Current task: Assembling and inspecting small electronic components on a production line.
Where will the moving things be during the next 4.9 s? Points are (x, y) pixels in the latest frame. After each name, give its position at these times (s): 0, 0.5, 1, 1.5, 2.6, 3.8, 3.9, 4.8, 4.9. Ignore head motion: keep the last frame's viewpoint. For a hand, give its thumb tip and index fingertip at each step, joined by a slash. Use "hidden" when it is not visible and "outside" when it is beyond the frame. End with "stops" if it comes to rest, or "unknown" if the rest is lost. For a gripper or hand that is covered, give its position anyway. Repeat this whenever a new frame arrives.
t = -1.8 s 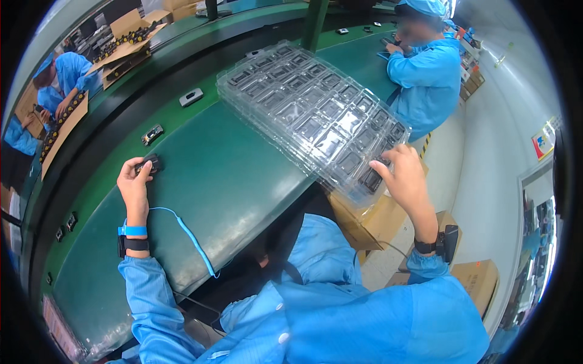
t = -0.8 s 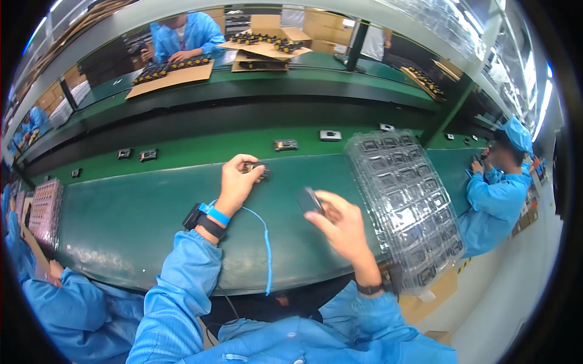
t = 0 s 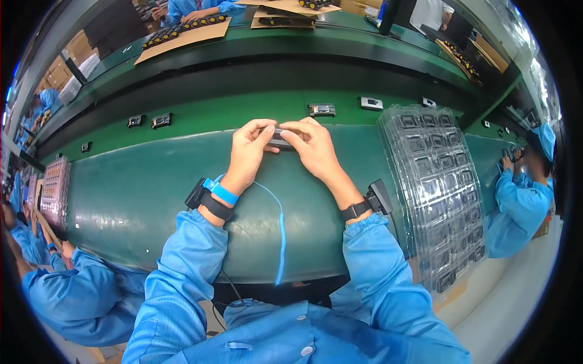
black electronic module: (279, 142) (282, 141) (278, 138) (279, 138) (369, 123) stops
gray plastic cover: (279, 136) (282, 137) (279, 135) (279, 136) (370, 123) stops
black electronic module: (322, 110) (322, 110) (322, 110) (322, 110) (263, 131) (266, 135) (268, 134) (285, 145) (289, 145)
right hand: (286, 134)/(284, 127) (290, 130)/(285, 126) (287, 135)/(285, 126) (288, 134)/(287, 123) (269, 139)/(280, 111) (279, 130)/(279, 122) (279, 130)/(279, 121) (433, 278)/(437, 278) (437, 285)/(445, 285)

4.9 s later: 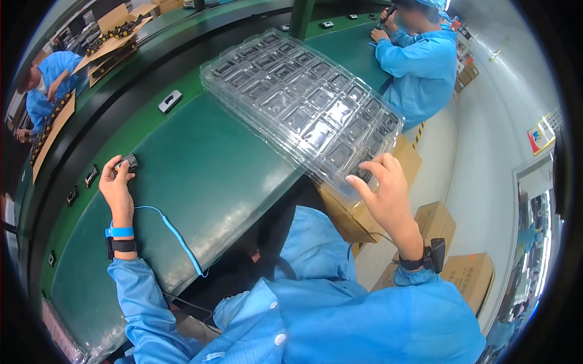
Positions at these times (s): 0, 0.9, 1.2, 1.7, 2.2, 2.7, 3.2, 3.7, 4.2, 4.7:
black electronic module: (127, 165) (135, 161) (137, 162) (142, 167) (141, 163) (143, 161) (145, 160) (146, 159) (166, 107) (180, 93)
gray plastic cover: (363, 173) (353, 150) (164, 158) (141, 161) (138, 160) (141, 158) (143, 157) (145, 156) (165, 105) (179, 91)
black electronic module: (91, 176) (91, 176) (91, 176) (91, 176) (91, 176) (91, 176) (91, 176) (91, 176) (91, 176) (116, 138)
left hand: (124, 161)/(121, 155) (128, 159)/(126, 152) (121, 159)/(127, 154) (112, 160)/(126, 155) (118, 159)/(122, 153) (120, 159)/(124, 151) (123, 161)/(125, 152) stops
right hand: (353, 179)/(364, 173) (340, 155)/(342, 153) (158, 177)/(155, 162) (137, 157)/(133, 154) (136, 156)/(131, 149) (137, 152)/(135, 147) (140, 147)/(138, 145) (139, 150)/(137, 142) (158, 103)/(157, 96) (124, 143)/(125, 123)

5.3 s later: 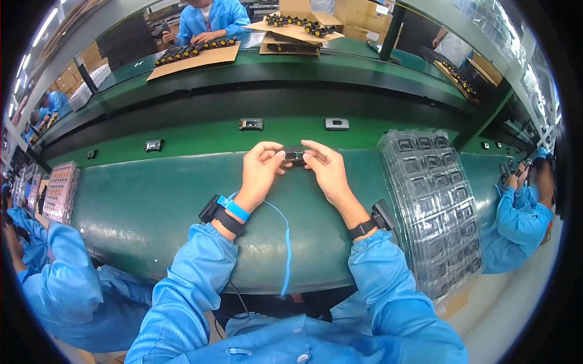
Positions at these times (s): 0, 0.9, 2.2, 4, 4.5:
gray plastic cover: hidden hidden (470, 265) (299, 151) (299, 158)
right hand: (305, 156)/(302, 143) (293, 158)/(295, 150) (466, 270)/(475, 258) (300, 160)/(299, 149) (293, 165)/(292, 152)

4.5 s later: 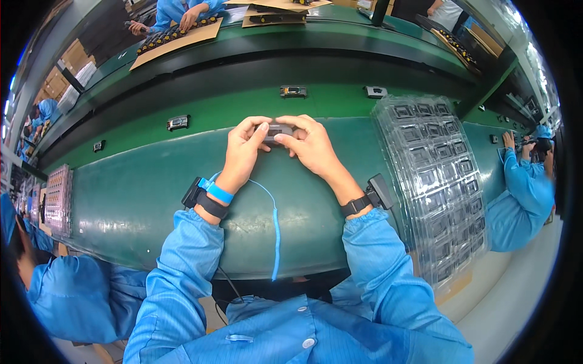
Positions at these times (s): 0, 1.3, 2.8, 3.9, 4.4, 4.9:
black electronic module: (278, 136) (268, 136) (300, 106) stops
gray plastic cover: (279, 130) (272, 131) (364, 111) stops
black electronic module: (293, 92) (293, 92) (269, 120) (262, 126) (258, 127) (264, 126)
left hand: (266, 123)/(272, 121) (265, 124)/(270, 118) (261, 122)/(261, 111) (266, 125)/(263, 115) (261, 125)/(255, 117) (267, 123)/(261, 113)
right hand: (278, 138)/(277, 124) (284, 132)/(282, 118) (272, 128)/(273, 105) (273, 124)/(273, 115) (181, 302)/(167, 291) outside

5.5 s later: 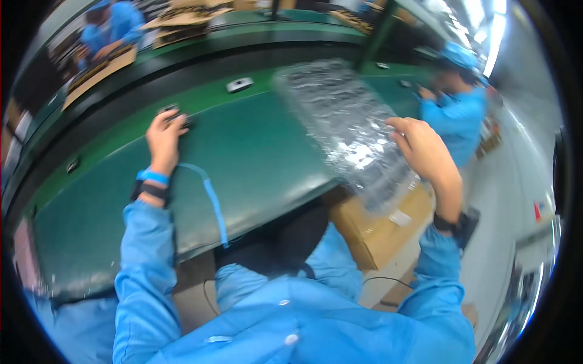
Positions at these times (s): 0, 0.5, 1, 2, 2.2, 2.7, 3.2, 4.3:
black electronic module: (179, 121) (176, 123) (188, 135) (184, 130) (189, 138) (202, 139) (201, 140) (199, 134)
gray plastic cover: hidden (395, 148) (396, 143) (201, 121) (204, 127) (200, 135) (199, 135) (198, 131)
left hand: (180, 118)/(176, 111) (183, 118)/(178, 112) (196, 128)/(189, 122) (188, 123)/(183, 119) (191, 123)/(189, 119) (188, 120)/(194, 119) (192, 121)/(196, 118) (189, 121)/(191, 113)
right hand: (396, 137)/(391, 127) (396, 150)/(402, 148) (402, 145)/(402, 145) (212, 118)/(209, 115) (213, 115)/(207, 115) (207, 122)/(203, 118) (207, 121)/(203, 119) (208, 118)/(206, 108)

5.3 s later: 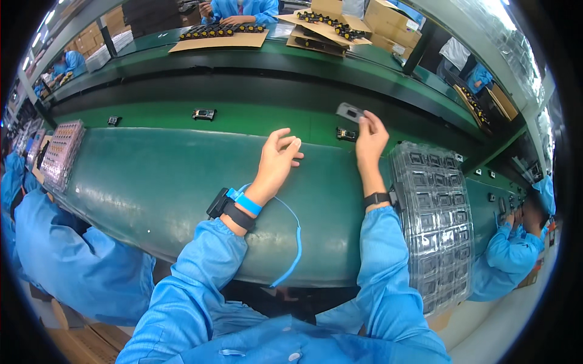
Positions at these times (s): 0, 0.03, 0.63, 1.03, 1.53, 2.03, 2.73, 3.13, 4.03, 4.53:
black electronic module: (350, 115) (354, 116) (380, 133) stops
gray plastic cover: (350, 112) (354, 114) (381, 132) stops
black electronic module: (346, 135) (346, 135) (359, 137) (317, 155) (317, 158) (338, 171) (340, 180) (336, 185) (322, 183) (319, 170)
gray plastic cover: hidden hidden hidden hidden hidden hidden (467, 256) (461, 249) (327, 207) (324, 146)
left hand: (296, 140)/(290, 131) (296, 140)/(290, 132) (295, 143)/(296, 141) (289, 143)/(288, 134) (290, 146)/(288, 137) (302, 157)/(298, 144) stops
right hand: (357, 120)/(359, 113) (366, 118)/(368, 113) (338, 133)/(357, 121) (294, 157)/(300, 139) (301, 151)/(299, 141) (304, 161)/(302, 147) (461, 253)/(467, 249) (453, 251)/(461, 246) (327, 210)/(329, 204) (329, 145)/(324, 145)

